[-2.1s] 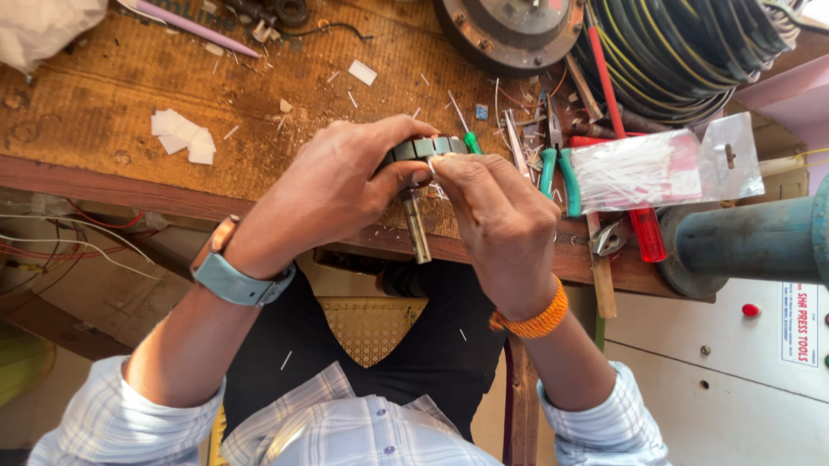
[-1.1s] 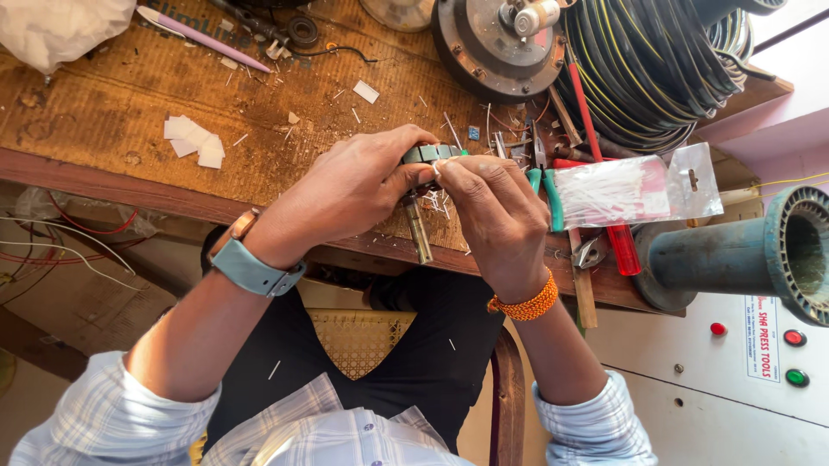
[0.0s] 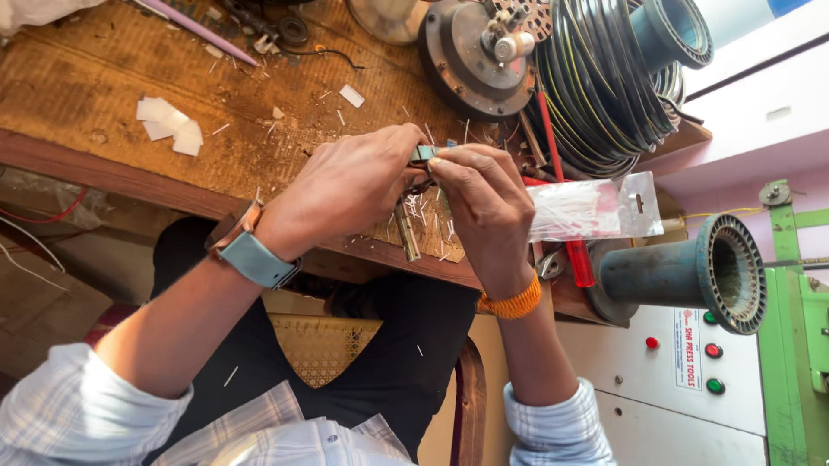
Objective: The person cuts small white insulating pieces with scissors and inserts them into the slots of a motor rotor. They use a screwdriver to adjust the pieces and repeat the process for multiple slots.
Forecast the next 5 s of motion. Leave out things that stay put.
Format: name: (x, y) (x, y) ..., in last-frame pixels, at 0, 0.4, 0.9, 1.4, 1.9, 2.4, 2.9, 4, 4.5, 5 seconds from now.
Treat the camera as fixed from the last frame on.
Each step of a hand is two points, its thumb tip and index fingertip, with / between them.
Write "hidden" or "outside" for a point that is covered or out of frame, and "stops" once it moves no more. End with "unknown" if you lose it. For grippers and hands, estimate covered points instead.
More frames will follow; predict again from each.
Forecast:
motor rotor with copper windings and shaft: (413, 162) (415, 161) (410, 162) (407, 152) (404, 156) (361, 174) (367, 186) (381, 151) (379, 187) (358, 185)
small white insulating piece: (429, 164) (431, 167) (423, 165) (423, 149) (387, 166) (349, 184) (348, 198) (475, 208) (417, 228) (353, 276)
left hand: (417, 169)/(406, 148) (411, 172)/(412, 149) (413, 175)/(415, 142) (405, 162)/(409, 129) (406, 170)/(413, 135) (372, 202)/(367, 148) (370, 210)/(360, 166) (372, 171)/(363, 66) (350, 210)/(407, 156) (335, 283)/(329, 263)
right hand: (439, 167)/(439, 154) (443, 174)/(443, 160) (432, 178)/(433, 161) (434, 171)/(424, 147) (426, 167)/(420, 150) (370, 188)/(383, 144) (368, 201)/(380, 161) (481, 218)/(475, 214) (425, 234)/(423, 215) (360, 278)/(370, 273)

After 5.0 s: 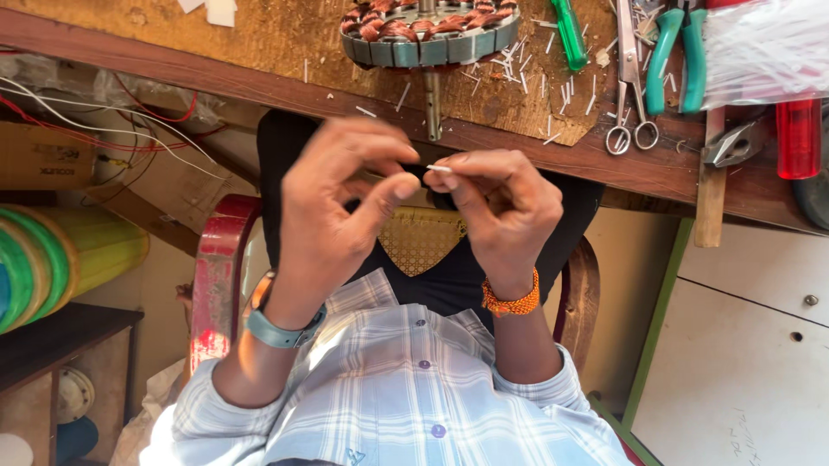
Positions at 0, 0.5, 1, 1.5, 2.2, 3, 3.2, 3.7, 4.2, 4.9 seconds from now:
motor rotor with copper windings and shaft: (429, 32) (429, 32) (429, 32) (429, 32) (429, 37) outside (445, 2) (468, 11) (471, 10) (461, 19)
small white insulating piece: (439, 168) (427, 190) (449, 220) (424, 216) (589, 175) (477, 44) (474, 62) (515, 1) (509, 3) (502, 16)
left hand: (411, 178)/(404, 154) (422, 187)/(416, 189) (452, 235)/(456, 197) (414, 219)/(407, 212) (428, 63)/outside (466, 33)/outside (473, 31)/outside (489, 31)/outside (496, 32)/outside (480, 32)/outside
right hand: (447, 171)/(459, 163) (435, 193)/(439, 188) (468, 214)/(470, 208) (431, 214)/(426, 215) (592, 179)/(587, 161) (485, 44)/(493, 40) (481, 51)/(492, 50) (525, 6)/outside (527, 9)/outside (522, 21)/outside

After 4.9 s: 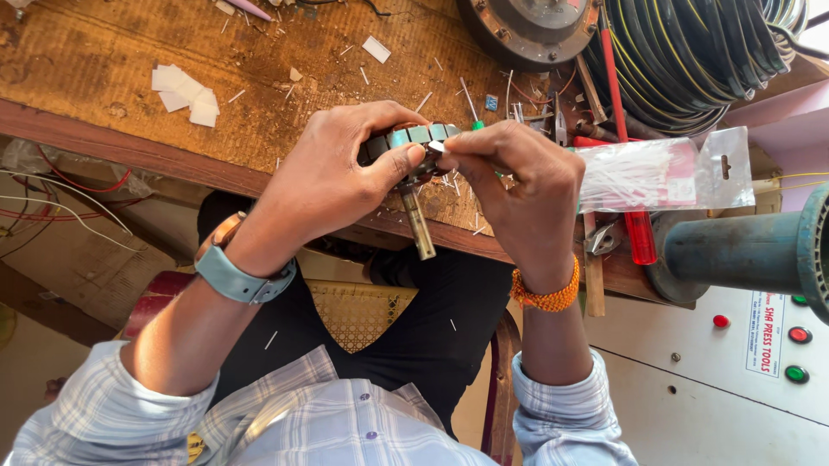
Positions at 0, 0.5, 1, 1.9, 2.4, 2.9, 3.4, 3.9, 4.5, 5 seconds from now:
motor rotor with copper windings and shaft: (408, 146) (420, 146) (419, 148) (428, 150) (419, 138) (427, 132) (433, 135) (425, 136) (398, 215) (396, 222)
small white insulating piece: (437, 146) (440, 149) (445, 149) (444, 156) (437, 136) hidden hidden hidden (399, 232) (400, 240)
left hand: (420, 154)/(424, 127) (432, 155)/(434, 121) (436, 159)/(439, 124) (433, 163)/(439, 125) (425, 140)/(429, 112) (435, 128)/(437, 100) (445, 131)/(440, 103) (430, 150)/(429, 105) (382, 232)/(401, 186) (380, 236)/(398, 191)
right hand: (450, 150)/(456, 138) (454, 154)/(456, 144) (448, 155)/(449, 145) (459, 165)/(464, 149) (443, 163)/(453, 133) (463, 156)/(453, 121) (474, 138)/(458, 120) (457, 141)/(449, 128) (405, 252)/(410, 177) (402, 243)/(414, 189)

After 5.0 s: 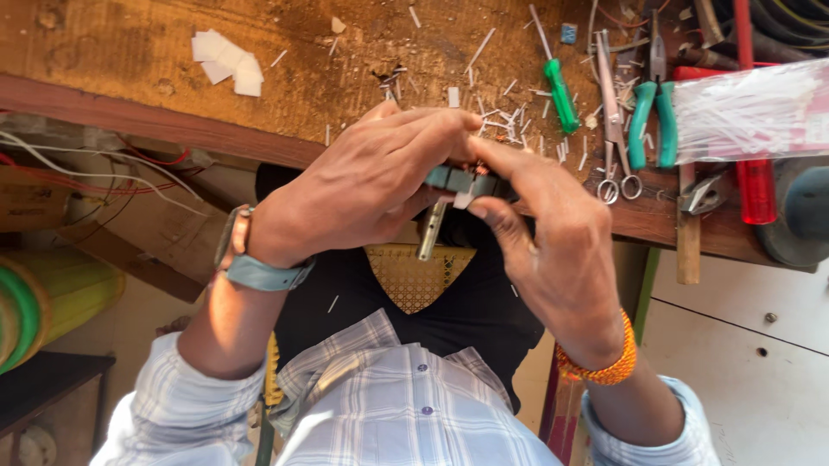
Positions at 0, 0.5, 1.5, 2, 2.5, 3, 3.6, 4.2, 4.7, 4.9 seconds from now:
motor rotor with copper windings and shaft: (457, 180) (445, 140) (469, 152) (451, 172) (443, 179) (443, 185) (451, 136) (446, 76) (441, 81) (442, 83)
small white insulating piece: (462, 199) (457, 157) (470, 170) (435, 187) (432, 198) (433, 201) (445, 162) (443, 125) (451, 115) (468, 143)
left hand: (438, 195)/(458, 144) (460, 177)/(450, 105) (474, 201)/(468, 123) (463, 198)/(454, 145) (464, 207)/(452, 156) (461, 206)/(455, 159) (437, 151)/(455, 99) (435, 105)/(461, 66) (440, 111)/(424, 2) (435, 109)/(411, 5)
right hand: (465, 204)/(478, 141) (459, 171)/(471, 89) (485, 177)/(492, 105) (460, 193)/(463, 125) (455, 200)/(458, 135) (455, 203)/(459, 137) (523, 176)/(503, 151) (457, 140)/(444, 131) (463, 121)/(458, 123) (479, 154)/(471, 158)

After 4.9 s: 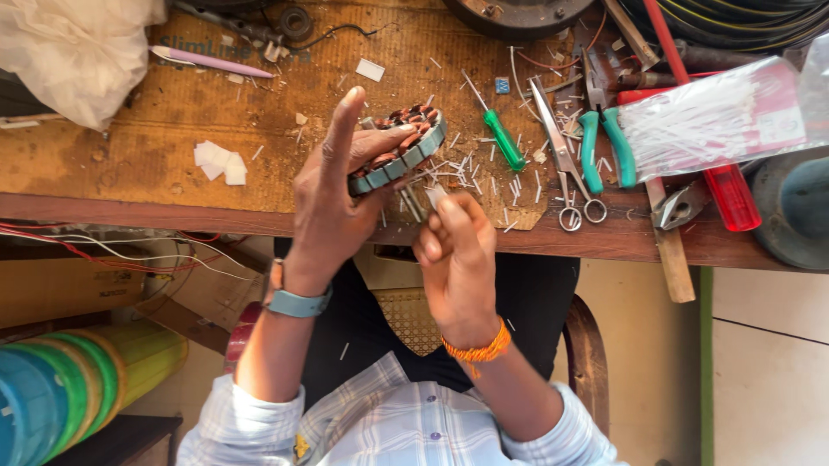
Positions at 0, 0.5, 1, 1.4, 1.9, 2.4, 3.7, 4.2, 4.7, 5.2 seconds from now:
motor rotor with copper windings and shaft: (395, 151) (377, 155) stops
small white insulating piece: (437, 195) (420, 239) (421, 244) (422, 248) (443, 261) (440, 276) (417, 252) (438, 253) (480, 259) (455, 281)
steel scissors: (562, 155) (562, 155) (564, 153) (591, 184) (580, 277) (464, 327) (591, 152) (562, 156) stops
left hand: (403, 171)/(348, 100) (389, 255)/(364, 208) (366, 246)/(362, 240) (412, 253)/(416, 223) (431, 261)/(438, 251) (432, 272)/(439, 266) (401, 253)/(408, 250) (429, 255)/(446, 256) (446, 285)/(450, 251) (440, 281)/(438, 272)
right hand: (448, 204)/(443, 208) (436, 245)/(429, 244) (575, 201)/(591, 203) (608, 245)/(629, 216) (518, 341)/(515, 300) (471, 419)/(445, 364) (593, 211)/(615, 196) (453, 262)/(445, 251) (486, 259)/(477, 253) (455, 289)/(460, 275)

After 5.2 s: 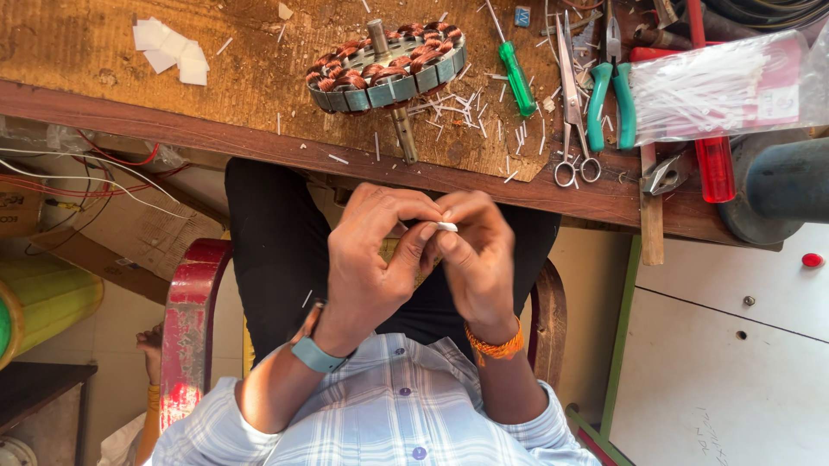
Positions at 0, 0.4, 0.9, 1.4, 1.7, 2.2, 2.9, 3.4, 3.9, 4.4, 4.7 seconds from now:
motor rotor with copper windings and shaft: (386, 69) (386, 69) (386, 69) (386, 69) (386, 69) (386, 69) (386, 69) (385, 72) (387, 72) (407, 90) (414, 92)
small white insulating piece: (447, 227) (443, 236) (431, 243) (425, 228) (426, 235) (427, 246) (509, 191) (413, 101) (409, 115) (430, 127) (475, 109)
left hand: (432, 225)/(431, 216) (440, 243)/(431, 231) (425, 248)/(426, 240) (410, 232)/(403, 228) (407, 225)/(404, 214) (416, 259)/(425, 228) (392, 107)/(415, 36) (408, 99)/outside (392, 101)/(387, 27) (414, 105)/(429, 45) (423, 111)/(444, 57)
right hand: (447, 234)/(450, 221) (448, 235)/(454, 229) (433, 244)/(438, 237) (432, 228)/(438, 218) (421, 219)/(427, 212) (439, 238)/(438, 237) (519, 204)/(511, 184) (431, 99)/(437, 97) (412, 115)/(427, 114) (433, 131)/(449, 124) (474, 113)/(487, 109)

